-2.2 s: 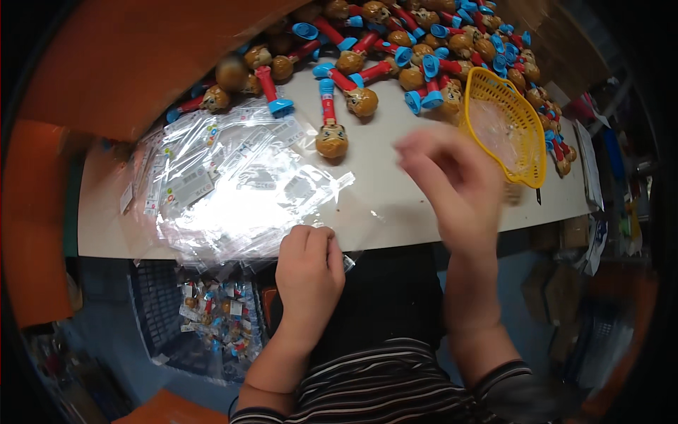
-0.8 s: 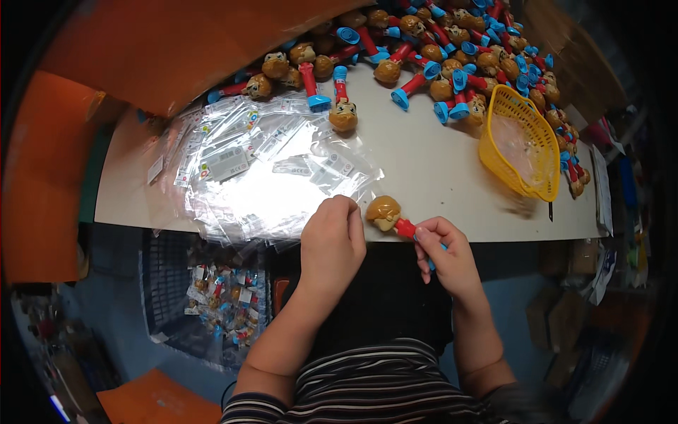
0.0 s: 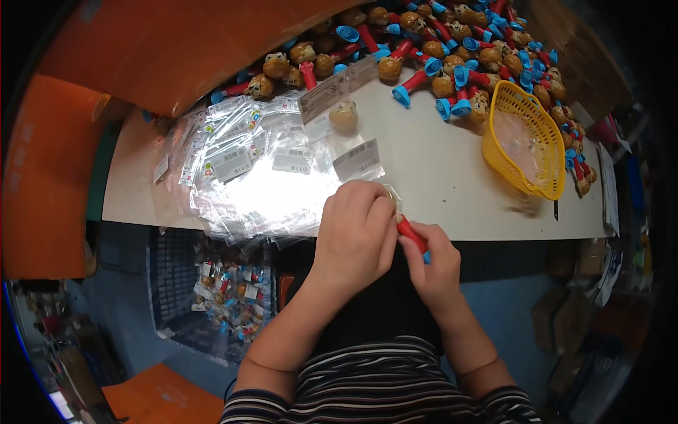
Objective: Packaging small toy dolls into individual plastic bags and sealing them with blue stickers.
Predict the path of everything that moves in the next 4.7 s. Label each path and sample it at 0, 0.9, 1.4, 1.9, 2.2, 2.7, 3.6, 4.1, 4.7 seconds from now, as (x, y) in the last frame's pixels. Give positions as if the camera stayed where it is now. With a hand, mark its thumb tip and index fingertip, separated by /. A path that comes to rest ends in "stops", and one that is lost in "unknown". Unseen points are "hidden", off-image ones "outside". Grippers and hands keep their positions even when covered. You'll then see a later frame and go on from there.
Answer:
toy doll with brown head, red body and blue base: (407, 229) (394, 224) (394, 220) (395, 210) (390, 183) (386, 183) (386, 191) (397, 180) hidden
clear plastic bag with barcode label: (355, 148) (326, 190) (346, 194) (382, 173) (386, 172) (381, 175) (383, 183) (394, 175) (394, 162)
left hand: (388, 220)/(389, 211) (380, 222)/(375, 215) (403, 234)/(404, 223) (402, 243)/(403, 234) (408, 250)/(411, 236) (403, 254)/(403, 240) (407, 265)/(408, 256) (373, 277)/(366, 271) (537, 139)/(529, 136)
right hand: (410, 233)/(414, 223) (406, 247)/(418, 223) (419, 249)/(427, 229) (413, 248)/(435, 208) (411, 233)/(428, 192) (428, 231)/(426, 219) (418, 245)/(405, 247) (421, 235)/(411, 238) (413, 254)/(408, 250)

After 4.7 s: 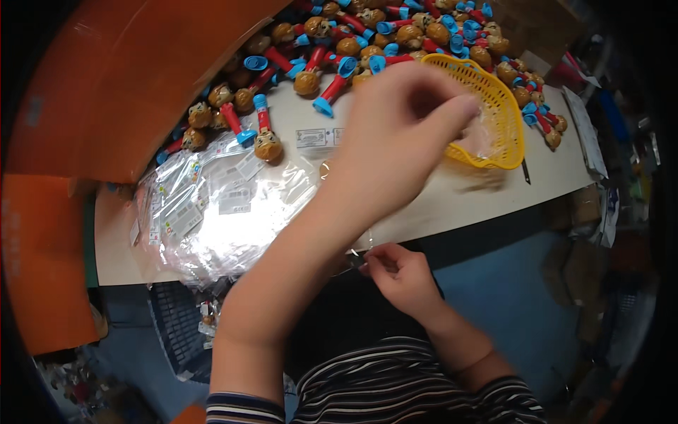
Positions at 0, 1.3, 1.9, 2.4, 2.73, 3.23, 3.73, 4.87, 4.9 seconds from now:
toy doll with brown head, red body and blue base: hidden (348, 213) (346, 217) (349, 225) (349, 224) (351, 224) (347, 224) (340, 224) (340, 225)
clear plastic bag with barcode label: (331, 175) (345, 209) (343, 212) (342, 215) (344, 214) (344, 214) (343, 217) (337, 216) (337, 217)
left hand: (455, 111)/(448, 110) (334, 277)/(336, 266) (341, 282)/(342, 274) (338, 282)/(342, 280) (333, 267)/(339, 262) (342, 264)/(346, 262) (339, 288)/(332, 274) (334, 266)/(317, 255) (336, 266)/(317, 254)
right hand: (371, 261)/(367, 258) (406, 262)/(404, 252) (393, 264)/(383, 259) (392, 256)/(389, 263) (392, 254)/(389, 261) (390, 256)/(389, 264) (389, 261)/(385, 266) (378, 265)/(378, 256) (378, 264)/(378, 255)

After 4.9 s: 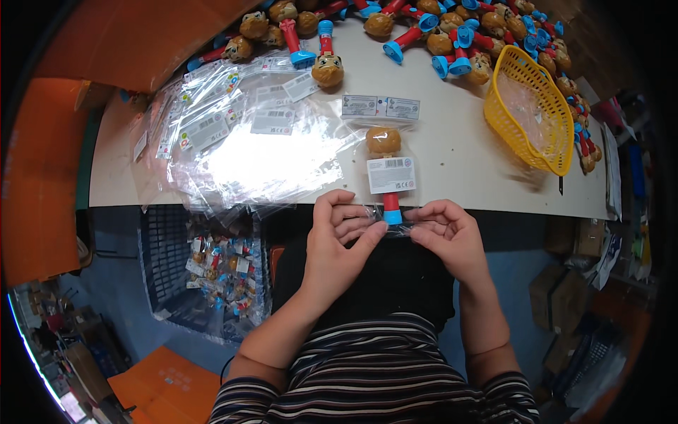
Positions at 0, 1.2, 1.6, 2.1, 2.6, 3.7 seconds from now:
toy doll with brown head, red body and blue base: (388, 175) (207, 271) hidden hidden hidden hidden
clear plastic bag with barcode label: (387, 165) (203, 267) hidden hidden hidden hidden
toy doll with brown head, red body and blue base: (327, 56) (327, 56) (327, 56) (327, 56) (347, 40) (344, 39)
clear plastic bag with barcode label: hidden (320, 109) (343, 130) (356, 146) (359, 166) (333, 144)
left hand: (375, 219)/(355, 201) (208, 281)/(204, 280) (288, 214)/(274, 188) (390, 230)/(388, 190) (368, 97)/(375, 68) (367, 207)/(364, 182)
right hand: (417, 227)/(418, 217) (370, 190)/(370, 165) (380, 202)/(381, 175) (407, 218)/(396, 227) (406, 211)/(393, 215) (383, 190)/(383, 203)

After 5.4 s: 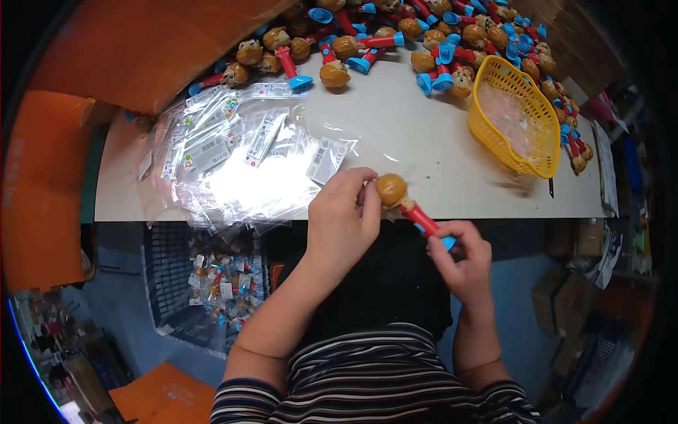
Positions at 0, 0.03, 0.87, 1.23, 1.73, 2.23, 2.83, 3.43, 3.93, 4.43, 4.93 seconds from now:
clear plastic bag with barcode label: (323, 161) (328, 164) (342, 150) (342, 159) (341, 175) (345, 172) (347, 176) (358, 166) (357, 136) (369, 151) (363, 169)
toy doll with brown head, red body and blue base: (413, 212) (409, 217) (398, 212) (379, 205) (360, 190) (352, 176) (350, 181) (362, 170) (364, 154) (377, 168) (368, 175)
left hand: (372, 186)/(372, 179) (373, 186)/(373, 178) (398, 215)/(405, 205) (376, 214)/(382, 202) (392, 240)/(402, 225) (385, 245)/(396, 230) (404, 253)/(403, 241) (285, 242)/(289, 247) (543, 106)/(534, 109) (373, 213)/(405, 192) (348, 252)/(358, 240)
right hand: (439, 234)/(440, 227) (431, 242)/(435, 234) (415, 239)/(419, 227) (407, 251)/(410, 229) (407, 232)/(423, 208) (414, 225)/(417, 207) (414, 234)/(399, 237) (416, 223)/(403, 227) (397, 230)/(386, 233) (429, 229)/(433, 218) (406, 237)/(396, 227)

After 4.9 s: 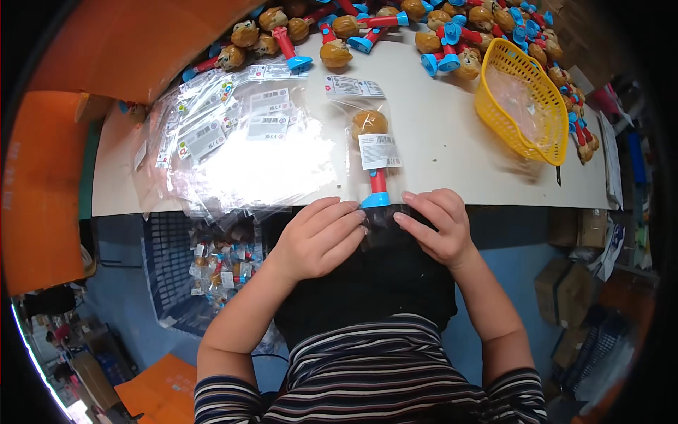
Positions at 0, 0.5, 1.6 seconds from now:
clear plastic bag with barcode label: (369, 151) (350, 158) (357, 163)
toy doll with brown head, red body and blue base: (374, 157) (351, 165) (363, 173)
left hand: (352, 238)/(363, 226) (343, 239)/(349, 231) (342, 230)/(344, 228)
right hand: (412, 222)/(402, 212) (399, 228)/(395, 235) (405, 219)/(396, 221)

